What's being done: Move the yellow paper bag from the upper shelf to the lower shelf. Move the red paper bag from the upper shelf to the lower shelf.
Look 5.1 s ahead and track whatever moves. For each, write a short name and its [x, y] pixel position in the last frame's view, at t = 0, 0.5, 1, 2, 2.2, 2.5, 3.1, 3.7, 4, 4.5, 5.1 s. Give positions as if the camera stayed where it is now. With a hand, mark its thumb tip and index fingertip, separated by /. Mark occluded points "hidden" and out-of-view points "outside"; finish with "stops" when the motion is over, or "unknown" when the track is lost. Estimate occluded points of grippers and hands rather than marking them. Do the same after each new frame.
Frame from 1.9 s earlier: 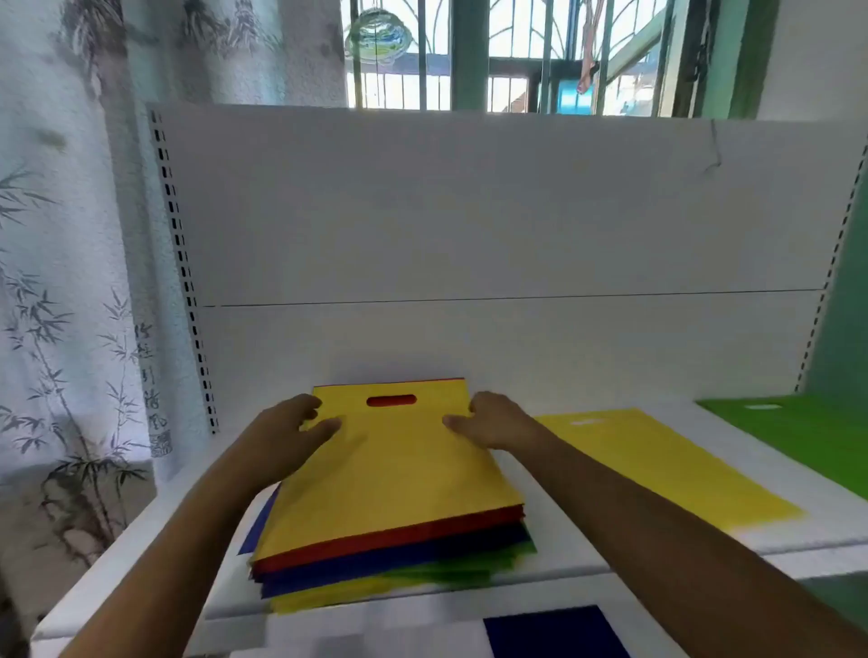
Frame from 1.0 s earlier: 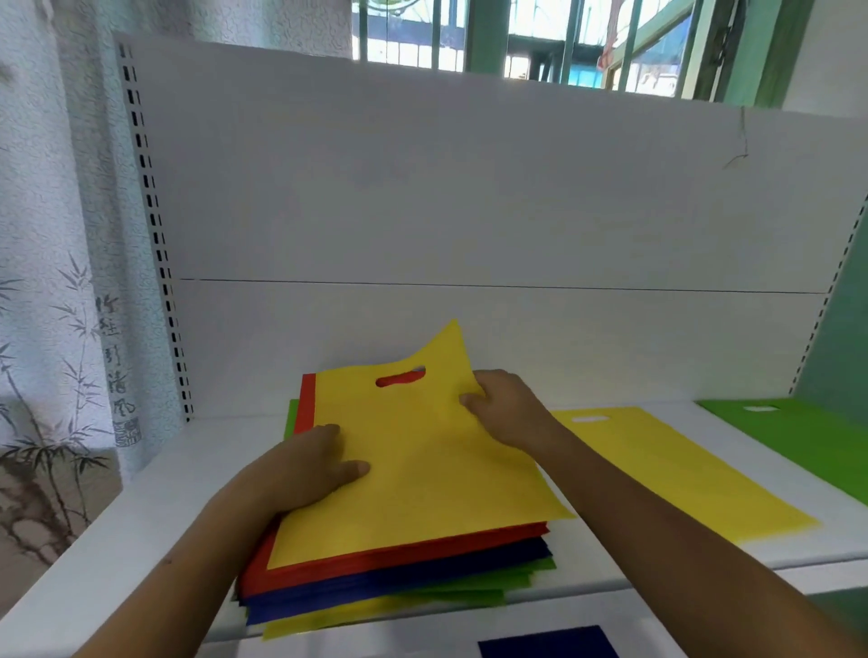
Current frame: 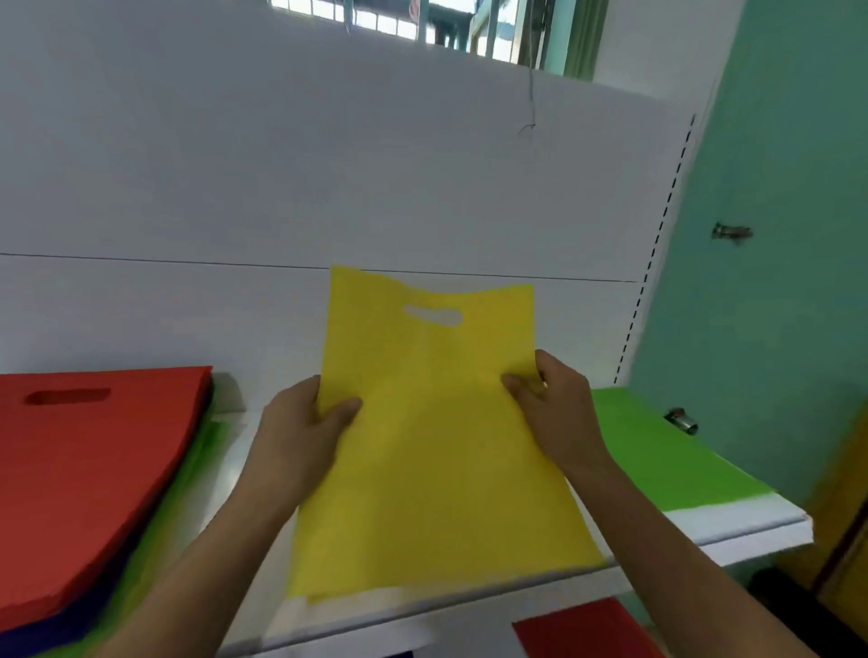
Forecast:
yellow bag: [434, 441] [405, 497] [418, 478] stops
bunch of red bags: [75, 475] [75, 475] [75, 475] outside [3, 505] [42, 499] [49, 500] outside outside outside [575, 643]
left hand: [354, 395]/[356, 396] [322, 478]/[311, 485] [212, 410]/[226, 401] outside outside outside outside [496, 610]/[511, 596] outside outside [548, 651]/[514, 609]
right hand: [504, 375]/[522, 385] [443, 446]/[451, 418] [293, 416]/[318, 443] [141, 439]/[169, 434] [147, 442]/[167, 435] [178, 445]/[196, 441] [202, 391]/[217, 373] [755, 630]/[784, 643] outside outside [614, 604]/[613, 578]

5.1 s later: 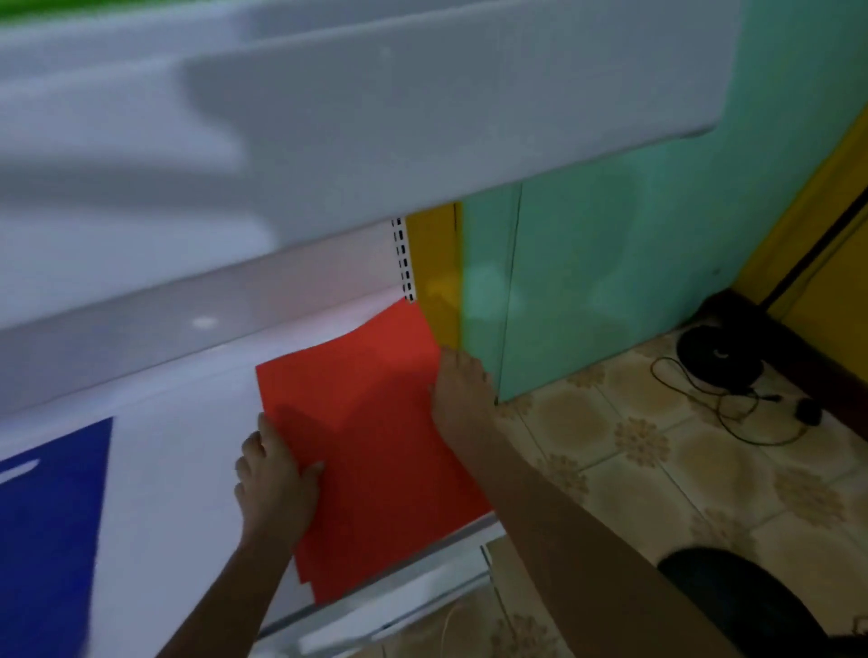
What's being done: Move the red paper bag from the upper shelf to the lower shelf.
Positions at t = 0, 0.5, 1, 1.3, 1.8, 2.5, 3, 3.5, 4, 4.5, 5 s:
bunch of red bags: [373, 448] [311, 438] [311, 438] [311, 438] [311, 438] [311, 438] [311, 438] [311, 438] [311, 438] [311, 438] hidden
bunch of red bags: hidden hidden hidden hidden hidden hidden hidden hidden hidden outside [363, 452]
left hand: [319, 471]/[269, 428] outside/[83, 645] unknown
right hand: [441, 388]/[447, 354] [324, 571]/[284, 571] unknown

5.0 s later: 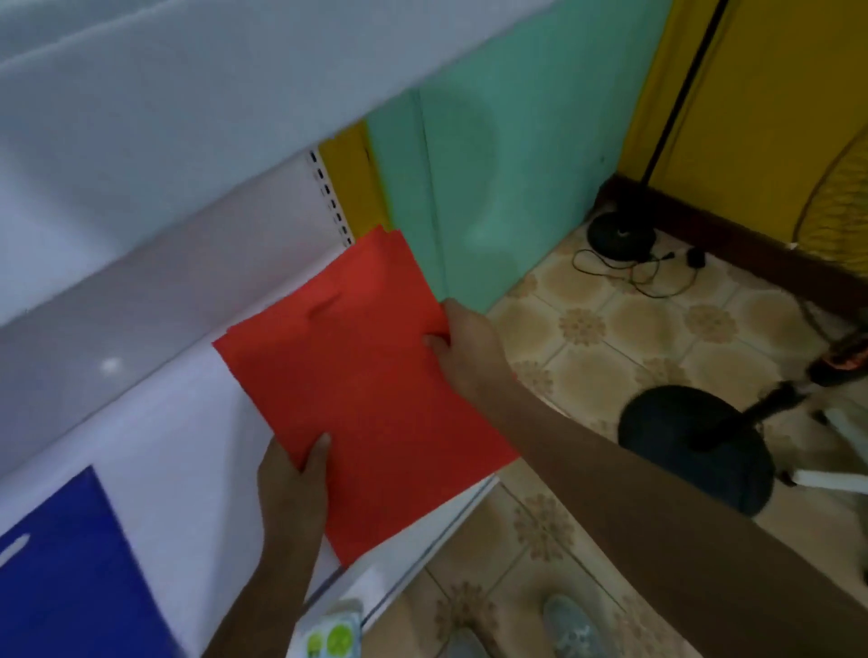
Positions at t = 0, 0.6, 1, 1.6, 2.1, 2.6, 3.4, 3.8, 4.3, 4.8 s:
bunch of red bags: [373, 393] [380, 387] [340, 384] stops
left hand: [323, 433]/[309, 424] [324, 416]/[282, 414] outside unknown
right hand: [428, 334]/[438, 322] [415, 322]/[422, 288] [282, 528]/[256, 503] unknown

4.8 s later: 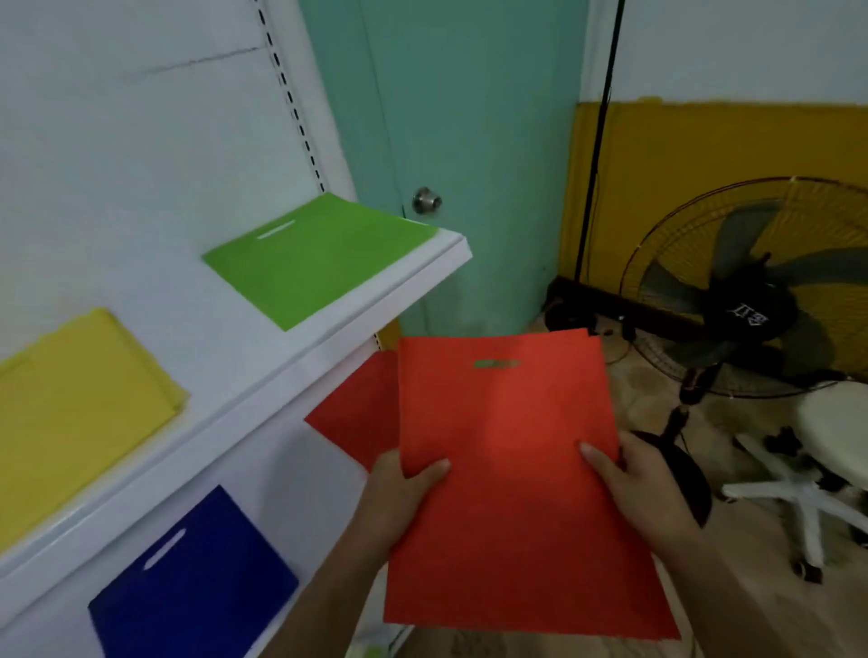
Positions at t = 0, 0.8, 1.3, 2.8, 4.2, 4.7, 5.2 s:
bunch of red bags: [515, 482] [396, 422] [390, 416] [390, 416] [390, 416] hidden hidden
bunch of red bags: hidden hidden hidden outside [537, 481] [416, 419] [401, 441]
left hand: [449, 459]/[446, 453] [368, 434]/[333, 426] [334, 467]/[342, 447] outside [441, 468]/[452, 478] [380, 417]/[381, 438] [364, 434]/[333, 428]
right hand: [581, 442]/[576, 434] [421, 385]/[417, 366] [411, 397]/[396, 402] outside [604, 437]/[588, 440] [451, 368]/[455, 367] [414, 377]/[417, 356]

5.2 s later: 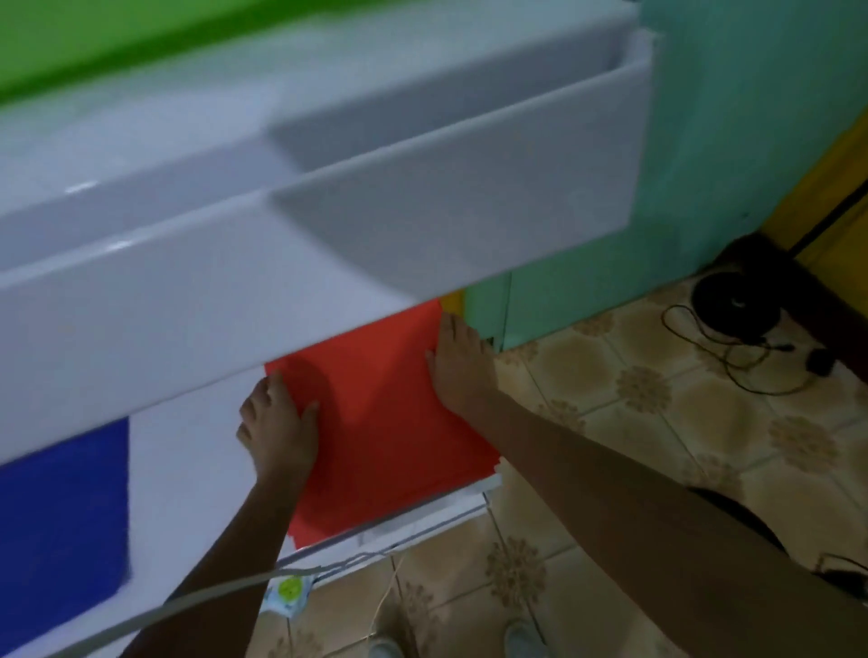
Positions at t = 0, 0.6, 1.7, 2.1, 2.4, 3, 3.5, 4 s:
bunch of red bags: [380, 421] [318, 407] stops
left hand: [311, 407]/[271, 378] outside unknown
right hand: [427, 348]/[450, 312] outside unknown

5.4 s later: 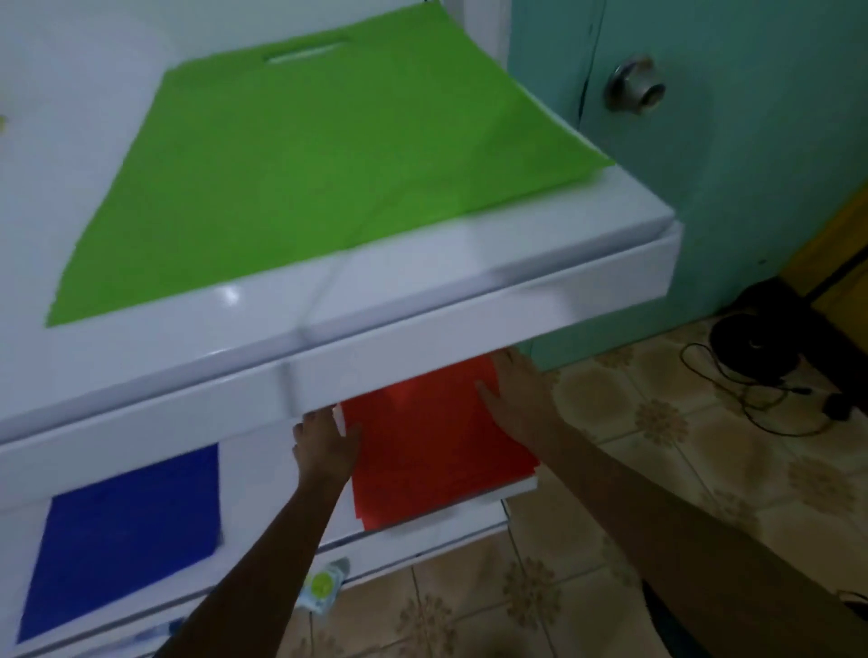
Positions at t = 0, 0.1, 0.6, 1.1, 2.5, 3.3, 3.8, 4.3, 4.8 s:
bunch of red bags: [431, 434] [384, 424] stops
bunch of red bags: outside outside outside outside outside outside hidden hidden [435, 546]
left hand: [358, 426]/[333, 407] [340, 450]/[330, 431] outside unknown
right hand: [482, 381]/[490, 356] [473, 410]/[465, 386] unknown

